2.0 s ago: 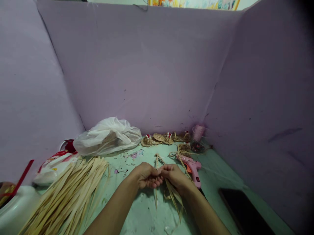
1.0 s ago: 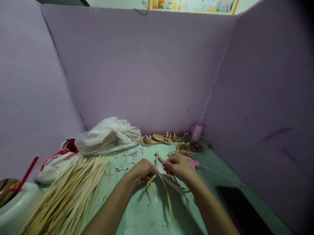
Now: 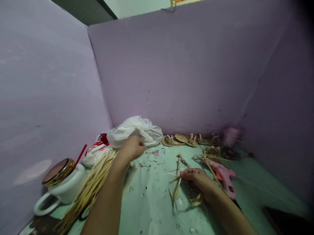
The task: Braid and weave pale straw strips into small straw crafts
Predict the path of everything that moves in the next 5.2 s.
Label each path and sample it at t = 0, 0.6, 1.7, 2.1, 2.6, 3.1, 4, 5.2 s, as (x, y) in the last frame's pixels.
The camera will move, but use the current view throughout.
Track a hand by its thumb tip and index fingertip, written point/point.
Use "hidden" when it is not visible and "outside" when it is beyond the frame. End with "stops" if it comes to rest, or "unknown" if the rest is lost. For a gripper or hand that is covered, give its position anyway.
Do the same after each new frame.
single pale straw strip: hidden (133, 181) (162, 193) (162, 191) (164, 191) (166, 191) (166, 201) (213, 212)
left hand: (144, 150)/(144, 152) (143, 167)/(144, 165) (178, 169)/(179, 173) (184, 172)/(186, 177) (187, 178)/(191, 181) (184, 174)/(181, 173) (180, 177)/(184, 181) (182, 178)/(184, 180)
right hand: (181, 175)/(182, 178) (182, 175)/(184, 178) (184, 177)/(184, 178) (181, 176)/(184, 178) (186, 176)/(188, 178) (185, 176)/(185, 177) (184, 177)/(185, 179) (190, 173)/(189, 181)

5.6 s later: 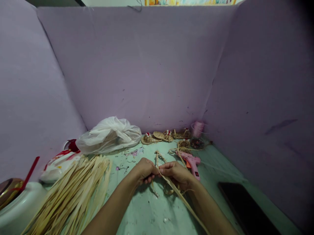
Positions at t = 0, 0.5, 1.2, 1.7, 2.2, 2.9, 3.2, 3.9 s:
single pale straw strip: (182, 198) (171, 200) (172, 204) (179, 204) (161, 203) (163, 206) (163, 209) hidden
left hand: (157, 173)/(158, 175) (164, 170)/(157, 174) (160, 171)/(156, 173) (159, 175)/(157, 176) (158, 174)/(156, 173) (159, 174)/(154, 174) (160, 176)/(160, 177) (162, 177)/(159, 177)
right hand: (159, 172)/(159, 173) (160, 173)/(159, 173) (159, 176)/(156, 172) (158, 178)/(159, 177) (162, 175)/(162, 177) (169, 167)/(169, 165) (157, 177)/(160, 172) (168, 188)/(172, 199)

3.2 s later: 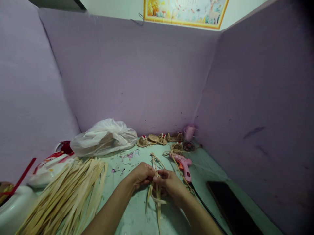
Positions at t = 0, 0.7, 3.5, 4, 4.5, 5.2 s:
pile of pale straw strips: (70, 194) (70, 194) (70, 194) (70, 194) (76, 200) (80, 189)
left hand: (156, 176)/(155, 177) (157, 178)/(155, 178) (95, 189)/(89, 199) outside outside/(65, 224) (78, 185)/(90, 167)
right hand: (153, 177)/(156, 173) (163, 188)/(166, 198) (155, 175)/(157, 180) stops

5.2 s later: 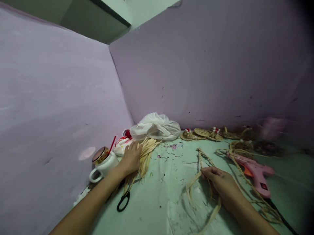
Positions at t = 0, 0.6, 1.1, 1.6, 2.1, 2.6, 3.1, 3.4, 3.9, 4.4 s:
braided straw cord: (201, 170) (201, 170) (202, 171) (201, 166) (201, 162) (201, 163) stops
black-handled scissors: (126, 195) (124, 207) (148, 194) (171, 181) (192, 169) (194, 168) (195, 167) (195, 166) (176, 146) (174, 142)
left hand: (136, 158)/(142, 148) (122, 215)/(122, 219) unknown
right hand: (201, 170)/(204, 176) (200, 169)/(204, 175) (201, 169)/(204, 175) (202, 165)/(203, 170) (202, 164)/(201, 167) (202, 167)/(203, 171) (202, 166)/(203, 171) (201, 165)/(201, 169) stops

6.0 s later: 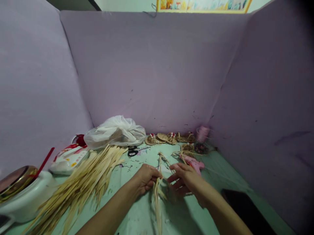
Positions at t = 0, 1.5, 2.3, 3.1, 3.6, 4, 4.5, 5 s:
right hand: (170, 167)/(168, 169) (161, 175)/(165, 176) (162, 172)/(166, 179) (166, 176)/(172, 188) (161, 180)/(163, 189) (164, 182)/(161, 186) (164, 179)/(161, 183) (162, 180)/(163, 183)

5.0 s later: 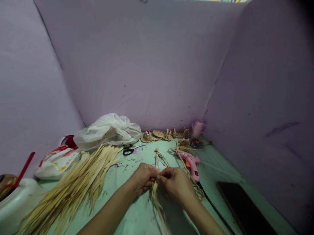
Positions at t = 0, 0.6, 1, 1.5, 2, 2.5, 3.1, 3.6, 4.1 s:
left hand: (158, 175)/(156, 176) (161, 176)/(159, 176) (159, 177)/(159, 179) (155, 179)/(155, 185) (164, 192)/(165, 193) (162, 177)/(163, 181) (158, 178)/(157, 179) (157, 179)/(157, 179) (154, 181)/(153, 184)
right hand: (158, 178)/(160, 181) (156, 174)/(161, 173) (160, 172)/(162, 177) (159, 175)/(162, 178) (160, 175)/(164, 177) (159, 176)/(163, 179) (160, 181)/(159, 185) (159, 176)/(161, 181) (160, 178)/(161, 179)

